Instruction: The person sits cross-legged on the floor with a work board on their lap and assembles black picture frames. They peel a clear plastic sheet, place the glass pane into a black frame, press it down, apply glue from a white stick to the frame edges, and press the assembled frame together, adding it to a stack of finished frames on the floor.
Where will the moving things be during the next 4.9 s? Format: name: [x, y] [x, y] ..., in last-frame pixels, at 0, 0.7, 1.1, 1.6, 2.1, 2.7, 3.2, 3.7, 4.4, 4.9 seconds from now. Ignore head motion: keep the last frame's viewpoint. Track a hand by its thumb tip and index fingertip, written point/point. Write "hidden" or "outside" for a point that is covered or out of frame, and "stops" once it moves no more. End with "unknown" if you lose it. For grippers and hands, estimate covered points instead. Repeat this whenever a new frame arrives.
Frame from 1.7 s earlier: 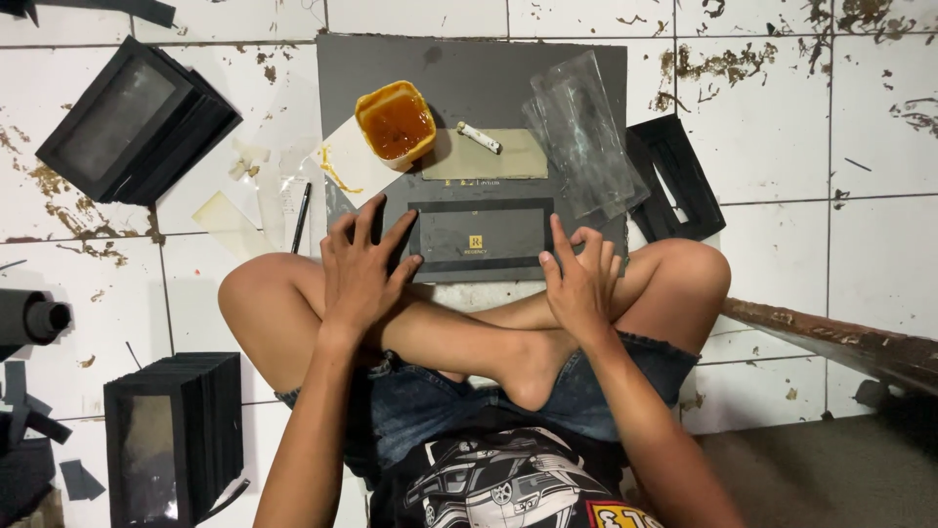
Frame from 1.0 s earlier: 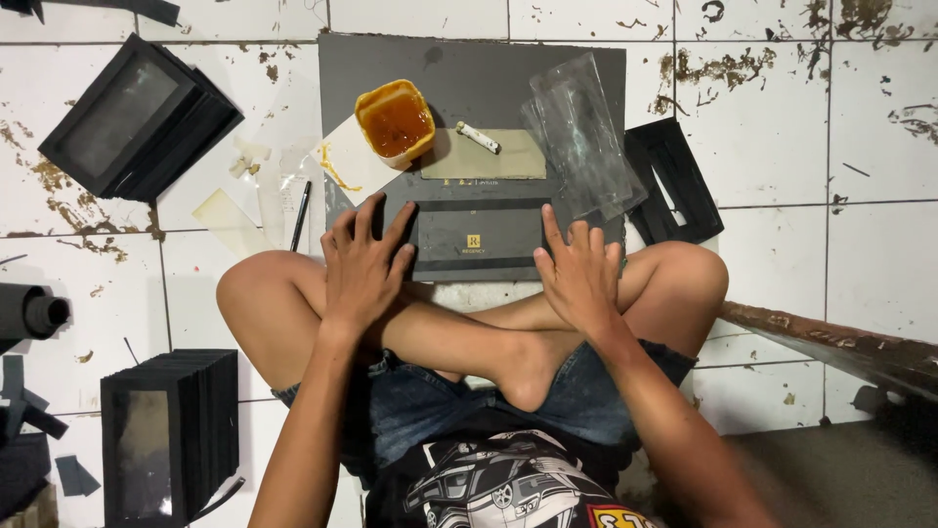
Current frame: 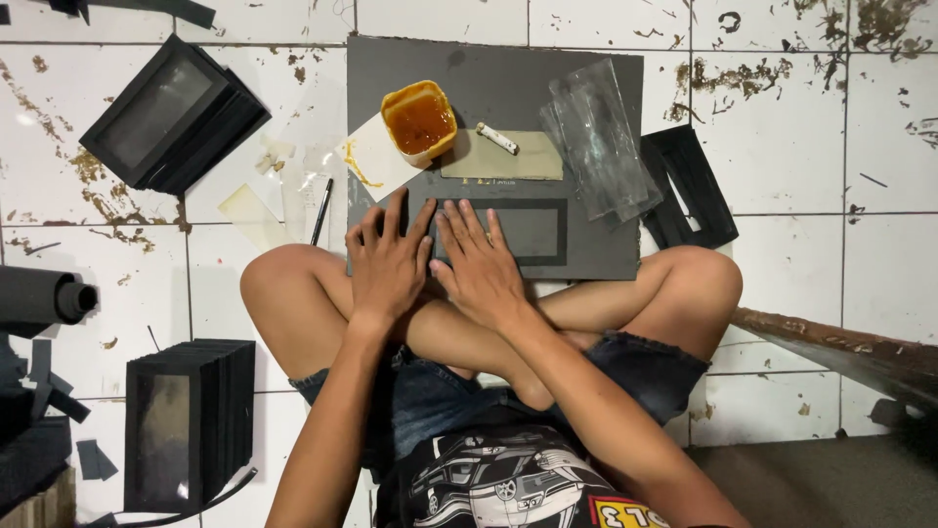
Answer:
black frame with clear window: [501, 232] [496, 233] [496, 234] [501, 239] [536, 290] [213, 372] [145, 449] [148, 440] [125, 431] [125, 434]
left hand: [429, 236]/[435, 200] [421, 246]/[427, 210] [430, 252]/[431, 218] [438, 239]/[433, 209] [503, 292]/[509, 279] [146, 428]/[133, 427] [113, 516]/[106, 511] [101, 519]/[80, 515] [167, 453]/[73, 472] outside/[91, 491]
right hand: [434, 260]/[440, 216] [474, 274]/[488, 228] [509, 296]/[524, 253] [589, 291]/[595, 266] [606, 284]/[613, 250] [256, 322]/[262, 319] [165, 376]/[162, 369] [165, 370]/[149, 354] [191, 372]/[145, 353] [170, 366]/[141, 345]

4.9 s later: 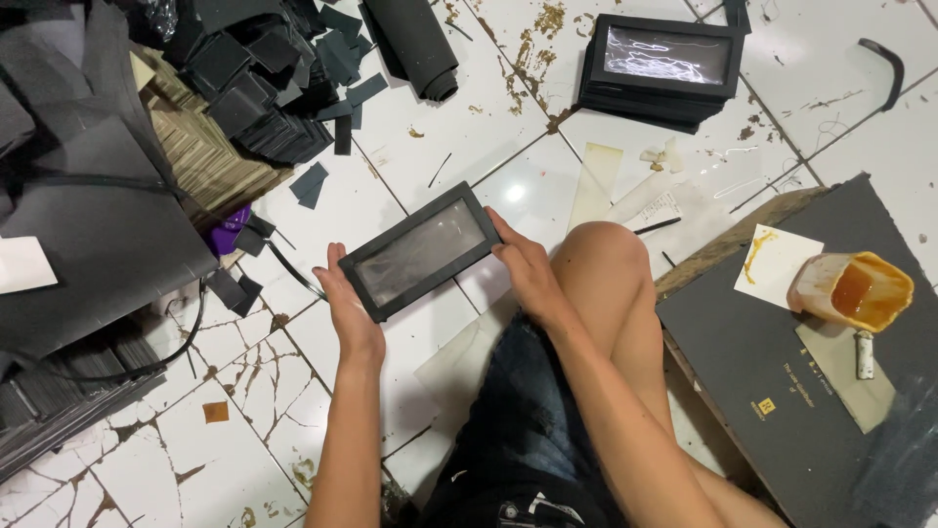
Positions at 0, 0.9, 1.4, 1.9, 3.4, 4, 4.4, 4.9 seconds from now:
black frame with clear window: [419, 251] [423, 245] [422, 247] [432, 266] stops
dark card frame cutout: hidden hidden hidden hidden outside outside [808, 479] [818, 469]
left hand: [314, 271]/[331, 242] [452, 147]/[444, 179] [456, 145]/[446, 177] [565, 276]/[566, 276] outside [842, 525]/outside [826, 456]/[816, 424] [785, 458]/[806, 436]
right hand: [498, 248]/[487, 205] [548, 202]/[499, 220] [555, 210]/[504, 223] [582, 407]/[566, 413] outside outside outside/[748, 505] outside

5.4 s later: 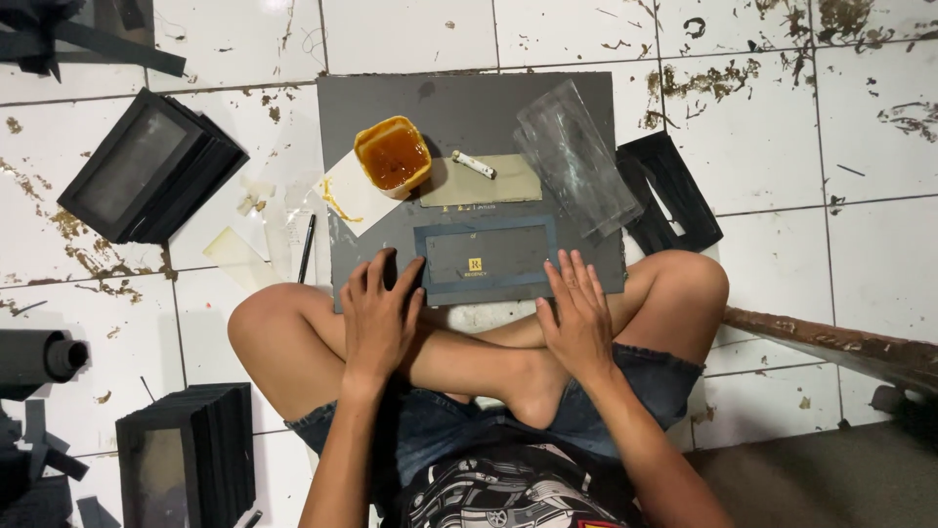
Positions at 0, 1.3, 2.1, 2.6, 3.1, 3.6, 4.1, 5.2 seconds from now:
dark card frame cutout: [487, 254] [485, 250] [485, 250] [470, 255] [466, 258] [466, 258] [467, 249] [473, 247]
white glue stick: [473, 164] [473, 164] [473, 164] [469, 162] [445, 156] [425, 150] [496, 211] [530, 217]
left hand: [423, 291]/[424, 260] [413, 264]/[415, 240] [392, 255]/[402, 244] [409, 249]/[397, 223] [397, 244]/[401, 229] [386, 245]/[396, 227] [388, 239]/[393, 214] [406, 259]/[404, 229]
right hand: [539, 298]/[546, 263] [543, 297]/[556, 263] [548, 284]/[552, 258] [461, 184]/[467, 154] [413, 156]/[414, 139] [374, 137]/[383, 132] [474, 187]/[471, 195] [507, 208]/[509, 210]

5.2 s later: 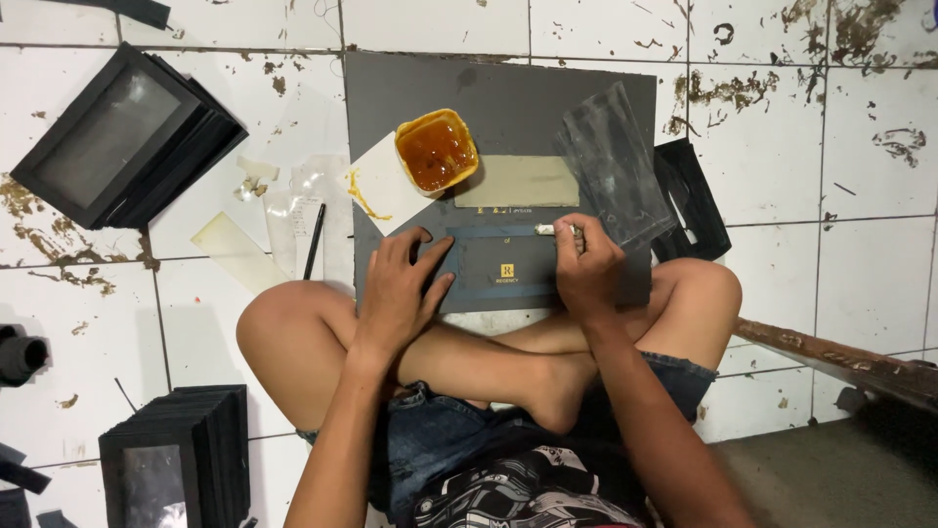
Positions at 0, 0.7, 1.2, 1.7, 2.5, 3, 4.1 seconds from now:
white glue stick: [558, 229] [482, 234] [460, 247] [506, 251] [464, 296] [513, 223] [530, 257]
left hand: [450, 272]/[451, 241] [447, 274]/[450, 241] [449, 281]/[435, 234] [455, 286]/[438, 240] [445, 225]/[436, 218] [425, 236]/[433, 233] [432, 269]/[433, 247]
right hand: [560, 225]/[560, 227] [477, 229]/[479, 227] [453, 240]/[456, 240] [522, 235]/[517, 239] [457, 293]/[460, 292] [526, 233]/[530, 222] [545, 240]/[540, 244]

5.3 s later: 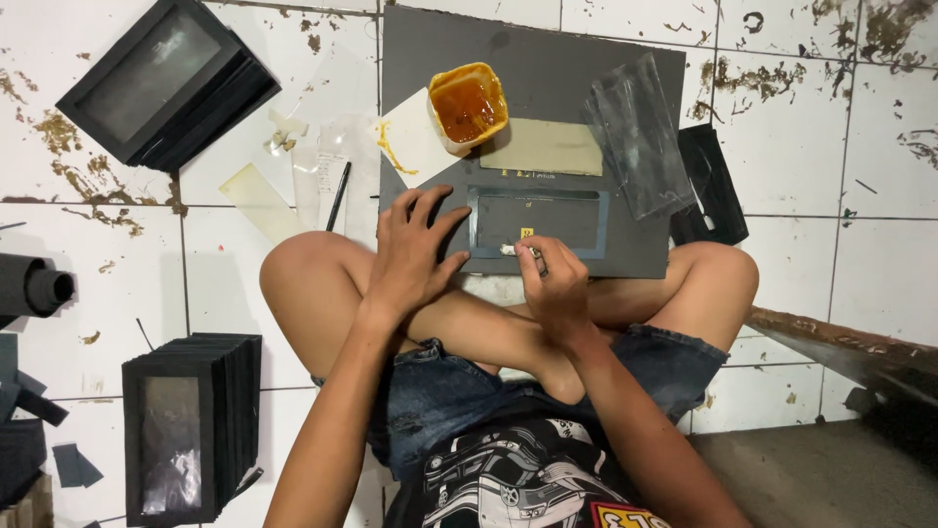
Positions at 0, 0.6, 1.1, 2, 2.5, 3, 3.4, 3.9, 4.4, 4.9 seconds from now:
white glue stick: [522, 251] [495, 255] [480, 263] [511, 254] [485, 118] [497, 137] [530, 247] [492, 254] [487, 259] [590, 258]
right hand: [519, 248]/[519, 248] [489, 252]/[489, 252] [469, 267]/[470, 265] [515, 251]/[513, 247] [483, 114]/[488, 109] [497, 130]/[500, 128] [536, 241]/[535, 241] [486, 251]/[487, 250] [484, 262]/[483, 259] [589, 259]/[591, 261]

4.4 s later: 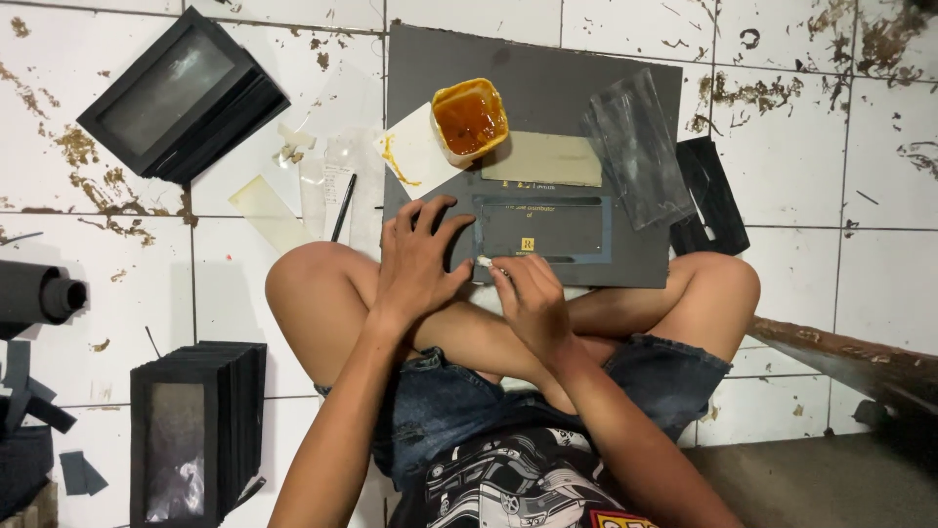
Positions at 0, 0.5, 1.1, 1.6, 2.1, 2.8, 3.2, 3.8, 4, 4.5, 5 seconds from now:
dark card frame cutout: [542, 230] [545, 229] [544, 229] [527, 232] [525, 232] [533, 225] [531, 228] [529, 228] [532, 229] [533, 224] [516, 234]
white glue stick: [494, 265] [597, 264] [648, 252] [505, 118] [511, 116] [617, 264] [605, 261] [541, 276] [565, 288] [619, 218] [607, 214]
left hand: [470, 263]/[471, 220] [473, 263]/[475, 219] [475, 265]/[474, 222] [463, 257]/[465, 225] [461, 256]/[459, 225] [463, 252]/[462, 222] [464, 252]/[464, 223] [464, 251]/[463, 222] [459, 243]/[463, 223] [574, 196]/[563, 191] [576, 192]/[567, 185]
right hand: [492, 268]/[490, 265] [596, 265]/[598, 267] [646, 258]/[660, 251] [509, 128]/[510, 110] [507, 112]/[509, 108] [625, 264]/[627, 261] [608, 264]/[607, 259] [543, 282]/[542, 273] [570, 297]/[571, 284] [619, 219]/[623, 214] [603, 213]/[605, 212]

